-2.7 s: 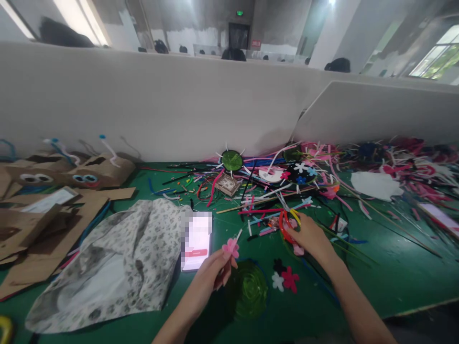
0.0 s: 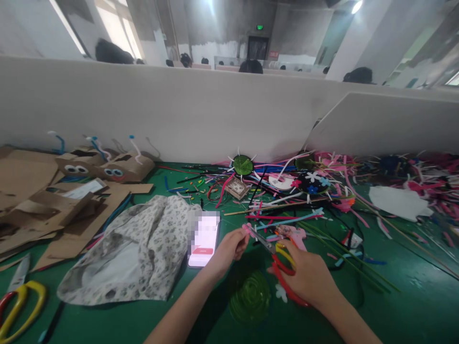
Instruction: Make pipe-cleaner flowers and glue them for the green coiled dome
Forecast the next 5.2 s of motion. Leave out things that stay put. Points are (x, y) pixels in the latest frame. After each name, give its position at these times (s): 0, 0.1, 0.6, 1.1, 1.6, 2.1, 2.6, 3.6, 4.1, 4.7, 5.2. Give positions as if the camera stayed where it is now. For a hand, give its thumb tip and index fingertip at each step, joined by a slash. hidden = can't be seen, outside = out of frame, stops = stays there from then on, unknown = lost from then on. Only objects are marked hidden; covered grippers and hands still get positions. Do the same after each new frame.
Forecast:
pink pipe-cleaner flower: (247, 230) (248, 229) (249, 241) (273, 252) (275, 273) (273, 266) stops
scissors with red and yellow handles: (278, 255) (282, 252) (312, 232) (321, 237) stops
red pipe cleaner: (273, 217) (273, 217) (273, 217) (273, 217) (273, 217) (273, 217) (273, 217) (273, 217) (262, 215) (299, 190) (277, 212)
left hand: (248, 231)/(244, 245) (247, 231)/(243, 245) (248, 242)/(245, 260) (267, 256)/(262, 268) (223, 263)/(217, 279) (219, 264)/(216, 278) (234, 275)/(232, 279) (253, 272)/(262, 268) (234, 256)/(250, 243) (246, 276)/(244, 256) (236, 274)/(238, 264)
right hand: (276, 263)/(278, 242) (278, 260)/(282, 235) (299, 239)/(298, 230) (275, 247)/(274, 258) (275, 266)/(280, 281) (296, 258)/(298, 263) (288, 285)/(287, 281) (302, 226)/(303, 229) (260, 217)/(264, 216) (307, 193)/(302, 190) (281, 204)/(280, 204)

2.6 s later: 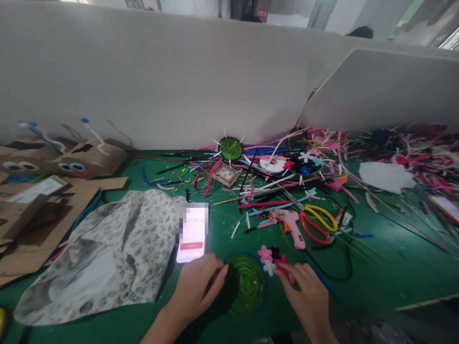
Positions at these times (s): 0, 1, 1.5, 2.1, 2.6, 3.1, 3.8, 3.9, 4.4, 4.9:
light blue pipe cleaner: hidden hidden hidden hidden hidden (255, 210) (351, 241) (299, 263) (299, 305) outside
red pipe cleaner: (262, 204) (262, 204) (254, 203) (294, 176) (269, 199) (272, 199) stops
left hand: (225, 272)/(223, 276) (246, 268)/(256, 262) (224, 252)/(241, 237) (238, 273)/(235, 252) (226, 273)/(229, 261) (218, 277)/(222, 267) (244, 263)/(245, 264) (246, 268)/(244, 287) (230, 260)/(227, 281) (239, 187)/(243, 185)
right hand: (282, 272)/(281, 267) (297, 213)/(297, 215) (252, 204)/(256, 204) (304, 179)/(298, 175) (274, 191)/(272, 191) (253, 211)/(251, 204) (266, 252)/(255, 243) (253, 271)/(244, 263) (254, 291)/(241, 287) (294, 335)/(289, 327)

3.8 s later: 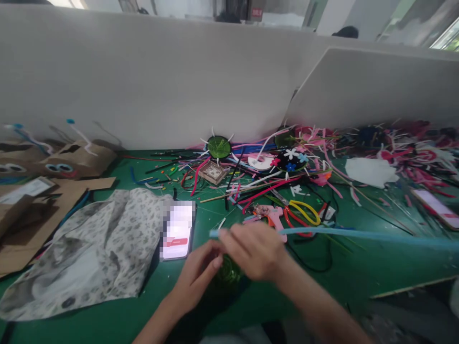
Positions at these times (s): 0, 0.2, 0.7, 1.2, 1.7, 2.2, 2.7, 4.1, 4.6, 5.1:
light blue pipe cleaner: (308, 230) (272, 254) (268, 293) outside (300, 330) (283, 322) (269, 301) (284, 269) (276, 272) (279, 247)
left hand: (219, 256)/(222, 258) (221, 261)/(220, 279) (207, 254)/(205, 274) (213, 183)/(220, 182) (210, 222)/(208, 218) (225, 275)/(218, 292) (222, 293)/(207, 310) (225, 250)/(220, 271) (225, 219)/(227, 234) (230, 206)/(232, 223)
right hand: (232, 244)/(223, 235) (226, 263)/(218, 255) (226, 282)/(213, 278) (261, 322)/(251, 312) (248, 296)/(242, 295) (247, 296)/(241, 295) (228, 304)/(219, 310) (235, 258)/(230, 256) (238, 233)/(221, 218) (240, 214)/(233, 214)

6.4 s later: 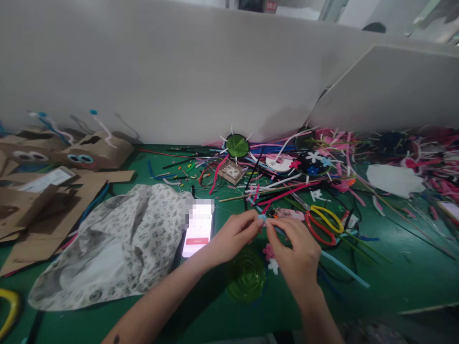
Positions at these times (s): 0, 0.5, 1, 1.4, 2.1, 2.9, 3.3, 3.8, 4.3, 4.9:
light blue pipe cleaner: (321, 252) (287, 241) (303, 247) (280, 230) (260, 217) (253, 214) (254, 218) (261, 219) (263, 222) (265, 220)
left hand: (265, 220)/(255, 234) (256, 210)/(254, 224) (259, 216)/(251, 228) (261, 224)/(248, 233) (263, 219)/(259, 234) (258, 215)/(256, 230) (259, 222)/(246, 235) (259, 218)/(251, 234) (263, 227)/(250, 238) (264, 224)/(260, 238)
right hand: (270, 225)/(269, 223) (268, 225)/(254, 213) (267, 228)/(263, 228) (265, 225)/(274, 231) (269, 222)/(281, 237) (270, 230)/(272, 241) (266, 231)/(271, 242) (269, 231)/(281, 244) (270, 229)/(283, 244) (273, 232)/(284, 249)

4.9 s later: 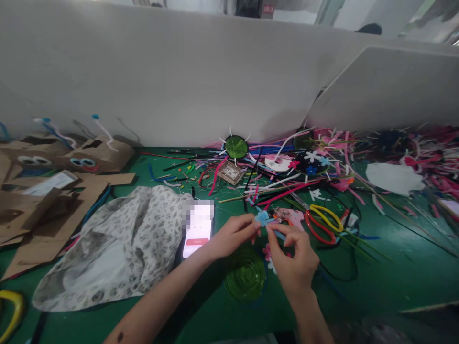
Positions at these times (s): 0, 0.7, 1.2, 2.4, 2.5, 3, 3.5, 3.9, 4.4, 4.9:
light blue pipe cleaner: (263, 219) (253, 210) (254, 215) (258, 224) (262, 224) (265, 224) (263, 215) (268, 221) (262, 228) (257, 245)
left hand: (262, 223)/(259, 237) (258, 216)/(256, 227) (259, 220)/(249, 232) (259, 225)/(251, 248) (259, 222)/(255, 244) (264, 226)/(250, 240) (262, 219)/(261, 236) (268, 227)/(266, 244) (260, 221)/(258, 220) (257, 241)/(257, 243)
right hand: (271, 231)/(282, 248) (268, 234)/(265, 247) (260, 241)/(265, 253) (273, 236)/(282, 253) (273, 236)/(282, 252) (272, 234)/(289, 252) (277, 239)/(292, 253) (268, 231)/(265, 227) (267, 230)/(268, 224) (261, 242)/(263, 241)

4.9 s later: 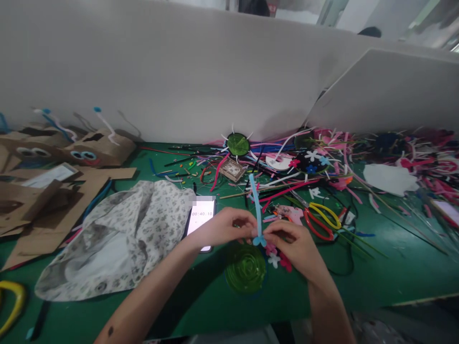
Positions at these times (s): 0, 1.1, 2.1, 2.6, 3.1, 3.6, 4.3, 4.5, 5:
light blue pipe cleaner: (259, 238) (255, 242) (261, 223) (265, 218) (265, 216) (266, 229) (260, 215) (262, 219) (273, 218)
left hand: (260, 234)/(259, 236) (258, 235)/(254, 229) (258, 213)/(253, 213) (259, 214)/(252, 214) (266, 233)/(265, 231) (263, 216)/(256, 229) (260, 233)/(260, 238) (261, 235)/(258, 237) (251, 232)/(269, 231)
right hand: (263, 235)/(265, 234) (259, 244)/(258, 234) (266, 223)/(269, 219) (270, 217)/(273, 214) (273, 217)/(271, 213) (271, 227)/(285, 222) (268, 215)/(280, 229) (266, 217)/(277, 224) (282, 216)/(300, 227)

